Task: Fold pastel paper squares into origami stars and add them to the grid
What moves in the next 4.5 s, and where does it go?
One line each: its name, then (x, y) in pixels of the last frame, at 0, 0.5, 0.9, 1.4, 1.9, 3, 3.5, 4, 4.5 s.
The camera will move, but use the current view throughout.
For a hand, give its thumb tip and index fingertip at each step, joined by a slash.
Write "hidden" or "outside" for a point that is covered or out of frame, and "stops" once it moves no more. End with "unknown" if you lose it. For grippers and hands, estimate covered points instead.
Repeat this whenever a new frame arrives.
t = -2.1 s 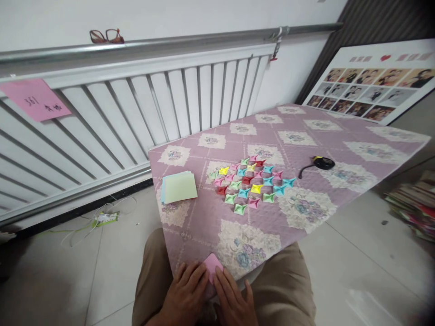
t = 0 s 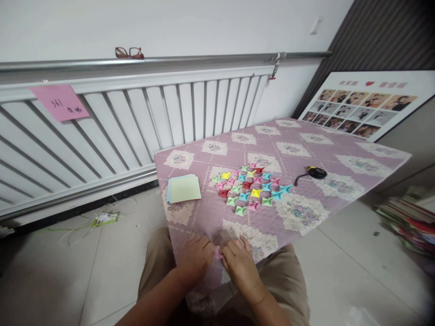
left hand: (211, 250)/(211, 253) (209, 262)/(210, 266) (208, 260)/(208, 266) (208, 256)/(207, 262) (210, 254)/(206, 259) (208, 253)/(208, 254) (213, 261)/(219, 258) (211, 256)/(216, 255) (208, 258)/(215, 253)
right hand: (222, 251)/(221, 255) (223, 264)/(219, 264) (225, 262)/(223, 263) (223, 253)/(225, 263) (222, 253)/(226, 263) (222, 254)/(227, 262) (226, 255)/(227, 259) (219, 274)/(213, 257) (216, 279)/(213, 259)

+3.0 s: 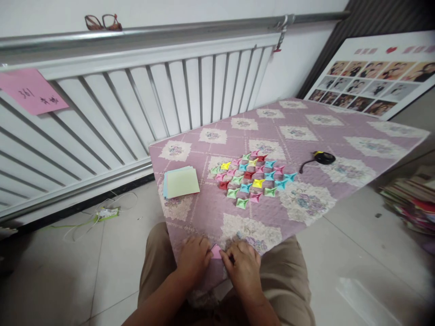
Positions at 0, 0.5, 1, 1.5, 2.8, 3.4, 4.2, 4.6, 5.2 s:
left hand: (208, 249)/(208, 249) (214, 257)/(220, 254) (211, 252)/(217, 250) (209, 254)/(216, 247) (209, 269)/(213, 256) (197, 260)/(209, 256) (196, 269)/(209, 259) (207, 259)/(210, 256) (214, 252)/(216, 254)
right hand: (223, 249)/(229, 257) (228, 251)/(229, 254) (221, 270)/(213, 253) (218, 275)/(214, 256) (216, 275)/(216, 256) (224, 273)/(221, 257) (225, 276)/(224, 254) (222, 254)/(220, 251) (224, 250)/(223, 252)

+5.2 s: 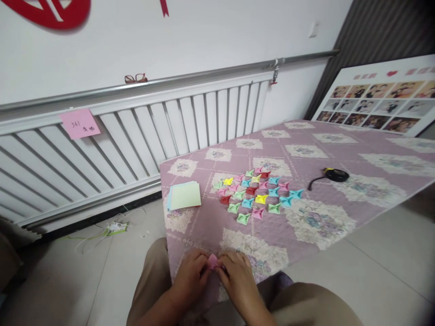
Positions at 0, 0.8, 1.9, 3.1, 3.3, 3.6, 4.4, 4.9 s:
pink paper square: (213, 262) (214, 259) (220, 261) (222, 261) (225, 261) (225, 258) (221, 265) (223, 258)
left hand: (209, 267)/(211, 270) (211, 262)/(211, 256) (221, 261)/(221, 257) (221, 259)/(224, 258) (224, 259)/(228, 257) (227, 260)/(231, 262) (223, 255)/(224, 273) (224, 260)/(228, 257)
right hand: (219, 266)/(218, 268) (218, 265)/(216, 267) (223, 262)/(220, 274) (224, 260)/(220, 264) (225, 259)/(224, 265) (229, 260)/(228, 261) (223, 273)/(217, 271) (222, 266)/(216, 265)

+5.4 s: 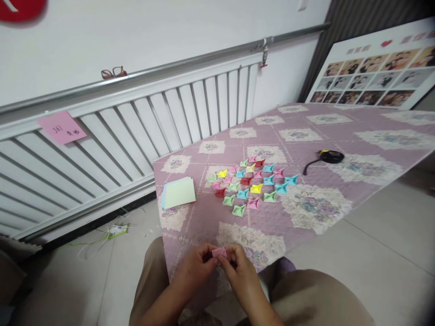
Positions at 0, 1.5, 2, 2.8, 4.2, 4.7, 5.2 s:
left hand: (221, 259)/(222, 256) (223, 261)/(226, 267) (217, 248)/(216, 260) (221, 257)/(222, 263) (215, 250)/(216, 251) stops
right hand: (221, 254)/(224, 253) (229, 247)/(234, 260) (227, 249)/(232, 263) (228, 251)/(231, 262) (225, 248)/(221, 245) (224, 248)/(222, 247) (225, 247)/(224, 247)

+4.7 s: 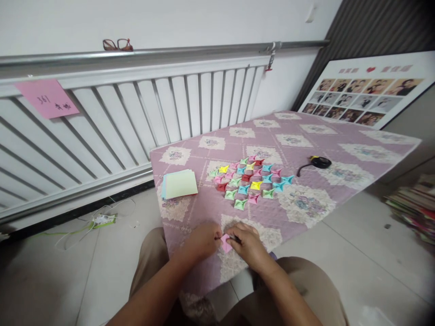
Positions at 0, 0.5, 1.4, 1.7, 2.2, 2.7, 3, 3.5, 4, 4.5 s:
left hand: (218, 241)/(221, 239) (220, 238)/(222, 240) (220, 239)/(222, 242) (223, 240)/(224, 242) (223, 240)/(222, 242) (222, 246)/(221, 248) (221, 246)/(219, 250) (219, 255)/(225, 246) (219, 258)/(226, 244) (219, 260)/(228, 247)
right hand: (228, 238)/(226, 238) (228, 238)/(228, 238) (230, 240)/(230, 243) (230, 239)/(230, 242) (231, 239)/(230, 243) (230, 243)/(231, 248) (231, 244)/(231, 249) (233, 250)/(227, 246) (239, 255)/(229, 245) (238, 259)/(228, 245)

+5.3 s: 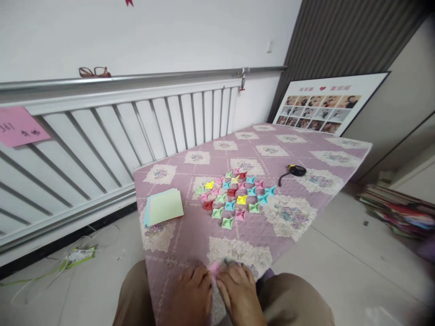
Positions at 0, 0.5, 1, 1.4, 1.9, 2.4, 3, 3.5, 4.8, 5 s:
pink paper square: (214, 270) (217, 268) (217, 271) (217, 280) (212, 288) (211, 287) (211, 284) stops
left hand: (207, 287)/(212, 279) (206, 274)/(209, 270) (209, 276)/(211, 270) (209, 277)/(213, 282) (209, 294)/(209, 292) (207, 295)/(208, 296) (206, 287)/(206, 293) (205, 281)/(203, 290) (204, 279)/(201, 281) (205, 281)/(201, 282)
right hand: (219, 278)/(217, 279) (220, 271)/(219, 259) (223, 277)/(219, 268) (220, 279)/(218, 282) (218, 290)/(212, 292) (216, 292)/(210, 292) (217, 287)/(217, 290) (216, 278)/(220, 289) (217, 281)/(216, 280) (216, 296)/(208, 281)

